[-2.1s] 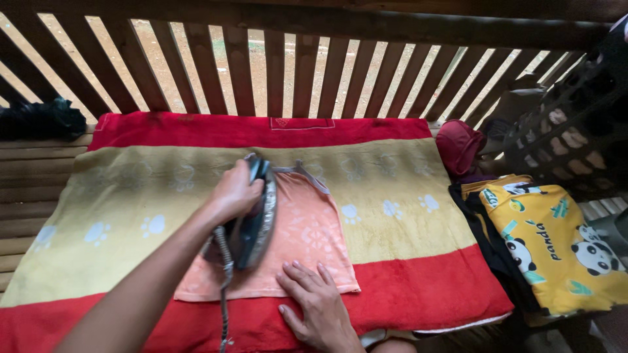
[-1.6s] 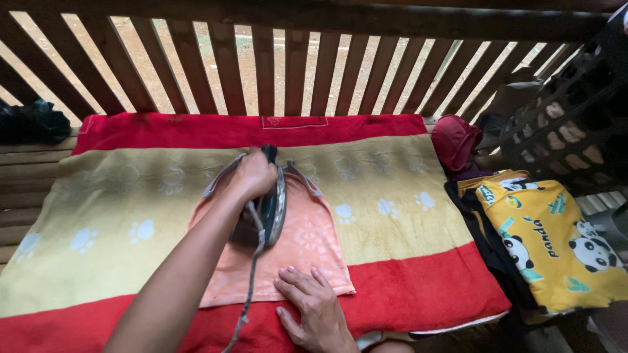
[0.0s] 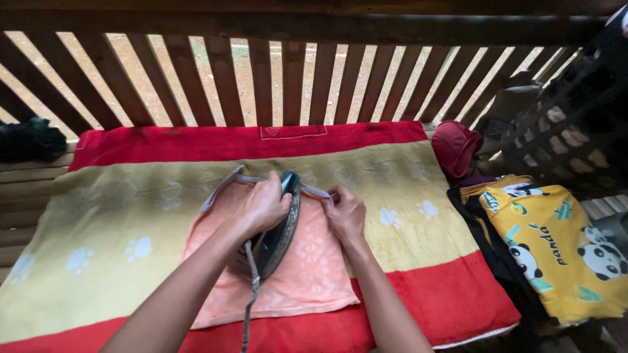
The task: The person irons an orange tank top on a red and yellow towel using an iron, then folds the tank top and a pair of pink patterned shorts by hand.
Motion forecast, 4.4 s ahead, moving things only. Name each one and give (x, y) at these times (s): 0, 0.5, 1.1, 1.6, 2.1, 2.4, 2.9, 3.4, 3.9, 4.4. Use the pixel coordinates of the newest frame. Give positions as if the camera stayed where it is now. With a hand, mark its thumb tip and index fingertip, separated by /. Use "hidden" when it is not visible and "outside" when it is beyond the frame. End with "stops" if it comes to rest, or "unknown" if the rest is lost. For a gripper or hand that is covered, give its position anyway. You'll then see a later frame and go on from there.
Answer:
dark teal clothes iron: (273, 230) (281, 223) (291, 210) (292, 213) (296, 234) (305, 227) (310, 221) (312, 220) (313, 230) (270, 271)
left hand: (287, 194)/(272, 186) (294, 186)/(279, 174) (301, 173)/(287, 166) (302, 177)/(288, 171) (313, 199)/(299, 187) (321, 192)/(307, 182) (326, 188)/(312, 178) (327, 187)/(312, 175) (327, 197)/(314, 186) (303, 246)/(290, 235)
right hand: (323, 198)/(328, 195) (327, 198)/(333, 196) (329, 198)/(334, 196) (329, 199)/(334, 198) (336, 202)/(340, 201) (336, 262)/(348, 264) (347, 275)/(352, 275) (350, 277)/(353, 276) (350, 281)/(353, 279) (348, 283)/(357, 282)

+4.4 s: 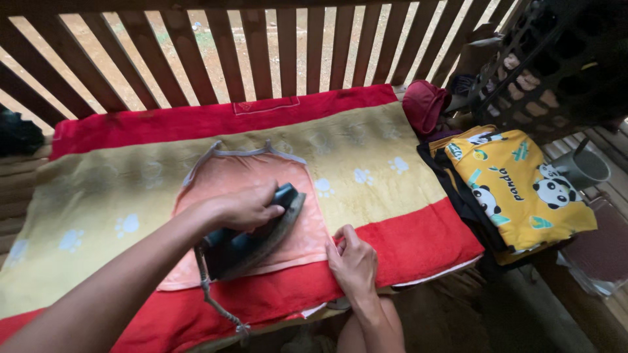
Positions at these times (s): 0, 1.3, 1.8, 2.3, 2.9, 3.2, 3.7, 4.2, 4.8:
dark teal clothes iron: (253, 237) (267, 240) (291, 252) (287, 261) (72, 240) outside outside outside outside
orange tank top: (250, 211) (250, 211) (250, 211) (250, 211) (250, 211) (250, 211) (250, 211) (242, 216) (187, 238)
left hand: (282, 211)/(270, 203) (301, 212)/(291, 205) (328, 234)/(313, 224) (322, 238)/(306, 227) (55, 216)/(60, 226) outside outside outside (284, 212)/(288, 199)
right hand: (329, 242)/(337, 240) (336, 247)/(342, 243) (337, 247)/(341, 244) (340, 247)/(344, 245) (346, 247)/(350, 242) (342, 246)/(347, 241) (354, 236)/(361, 236) (339, 230)/(353, 227) (285, 207)/(287, 201)

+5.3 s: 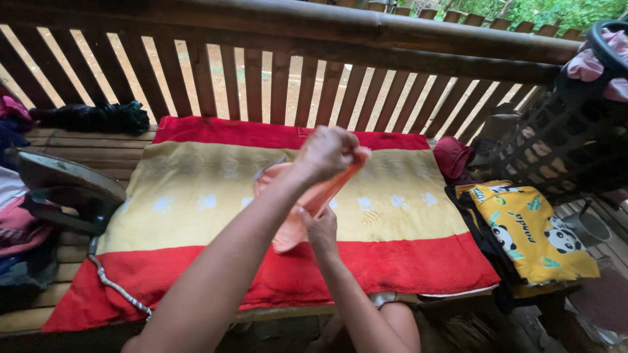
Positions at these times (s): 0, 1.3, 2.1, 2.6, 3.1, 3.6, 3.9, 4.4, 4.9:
dark teal clothes iron: (69, 193) (69, 193) (69, 193) (69, 193) (69, 193) (69, 193) (69, 193) (78, 166) (240, 247)
orange tank top: (306, 196) (298, 120) (289, 210) (290, 210) (295, 213) (289, 212) stops
left hand: (365, 152)/(352, 159) (213, 114)/(219, 113) (216, 250)/(222, 243) (261, 208)/(256, 194) (245, 180)/(243, 176) (150, 225)/(133, 216) (80, 219)/(24, 222) (71, 165)/(74, 176) (239, 199)/(238, 219)
right hand: (301, 211)/(305, 201) (385, 126)/(381, 125) (369, 251)/(362, 247) (313, 216)/(309, 205) (280, 231)/(278, 208) (277, 231)/(274, 207) (210, 279)/(207, 248) (325, 236)/(325, 214) (319, 236)/(322, 214)

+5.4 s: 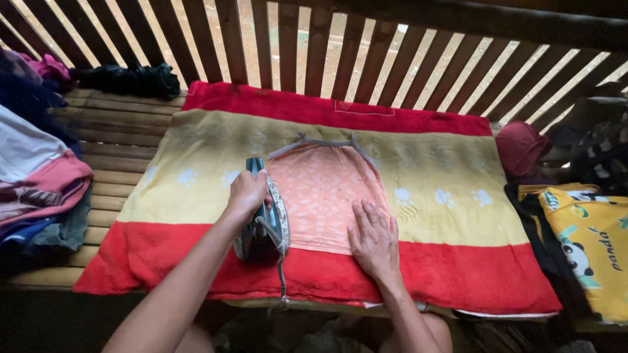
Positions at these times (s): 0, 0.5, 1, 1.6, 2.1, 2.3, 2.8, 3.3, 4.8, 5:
dark teal clothes iron: (263, 216) (263, 215) (263, 224) (260, 233) (271, 200) (273, 187) (273, 183) (272, 184) (297, 172) (293, 181)
left hand: (263, 170)/(264, 193) (265, 171)/(265, 194) (263, 178)/(263, 200) (263, 187)/(262, 209) (281, 154)/(278, 183) (283, 142)/(277, 169) (284, 141)/(279, 168) (281, 142)/(277, 168) (305, 131)/(299, 154) (302, 140)/(297, 165)
right hand: (351, 227)/(357, 203) (351, 227)/(358, 203) (352, 228)/(358, 203) (351, 227)/(358, 203) (350, 227)/(357, 203) (351, 229)/(358, 203) (350, 230)/(344, 207) stops

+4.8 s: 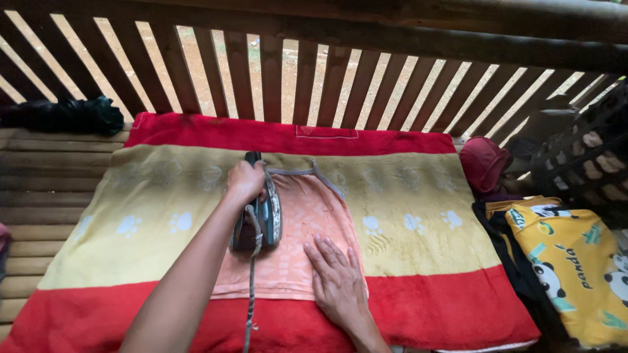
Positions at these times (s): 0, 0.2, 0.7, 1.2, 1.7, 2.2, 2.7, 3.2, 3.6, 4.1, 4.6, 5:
dark teal clothes iron: (257, 207) (253, 218) (252, 218) (245, 214) (266, 205) (266, 209) (269, 212) (281, 209) (289, 208) (290, 205) (284, 218) (304, 204)
left hand: (263, 161)/(259, 186) (260, 172)/(257, 199) (258, 172)/(254, 198) (256, 167)/(252, 195) (278, 162)/(271, 185) (280, 168)/(273, 191) (285, 172)/(276, 195) (297, 169)/(287, 192) (305, 168)/(296, 189) (306, 165)/(299, 186) (304, 179)/(292, 195) (323, 169)/(309, 186)
right hand: (316, 271)/(309, 244) (316, 273)/(309, 245) (315, 272)/(308, 246) (314, 268)/(323, 239) (316, 269)/(324, 240) (318, 269)/(326, 242) (332, 193)/(339, 189) (335, 190)/(342, 184) (339, 189)/(342, 185) (338, 193)/(343, 187) (341, 193)/(346, 188) (346, 194)/(348, 188)

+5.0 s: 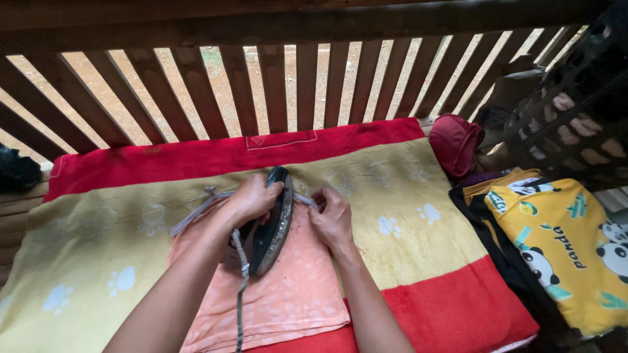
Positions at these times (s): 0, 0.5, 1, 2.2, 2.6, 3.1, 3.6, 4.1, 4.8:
dark teal clothes iron: (265, 226) (269, 226) (266, 240) (273, 257) (263, 269) (276, 256) (280, 263) (278, 285) (288, 286)
left hand: (281, 183)/(268, 204) (286, 185)/(275, 205) (284, 198)/(276, 202) (296, 217)/(285, 234) (285, 249)/(269, 259) (298, 238)/(292, 240) (302, 244)/(306, 232) (301, 268)/(293, 269) (309, 269)/(304, 270)
right hand: (313, 205)/(314, 197) (312, 207)/(319, 204) (315, 209)/(320, 205) (326, 216)/(327, 213) (330, 287)/(342, 279) (338, 288)/(345, 291) (333, 304)/(347, 299) stops

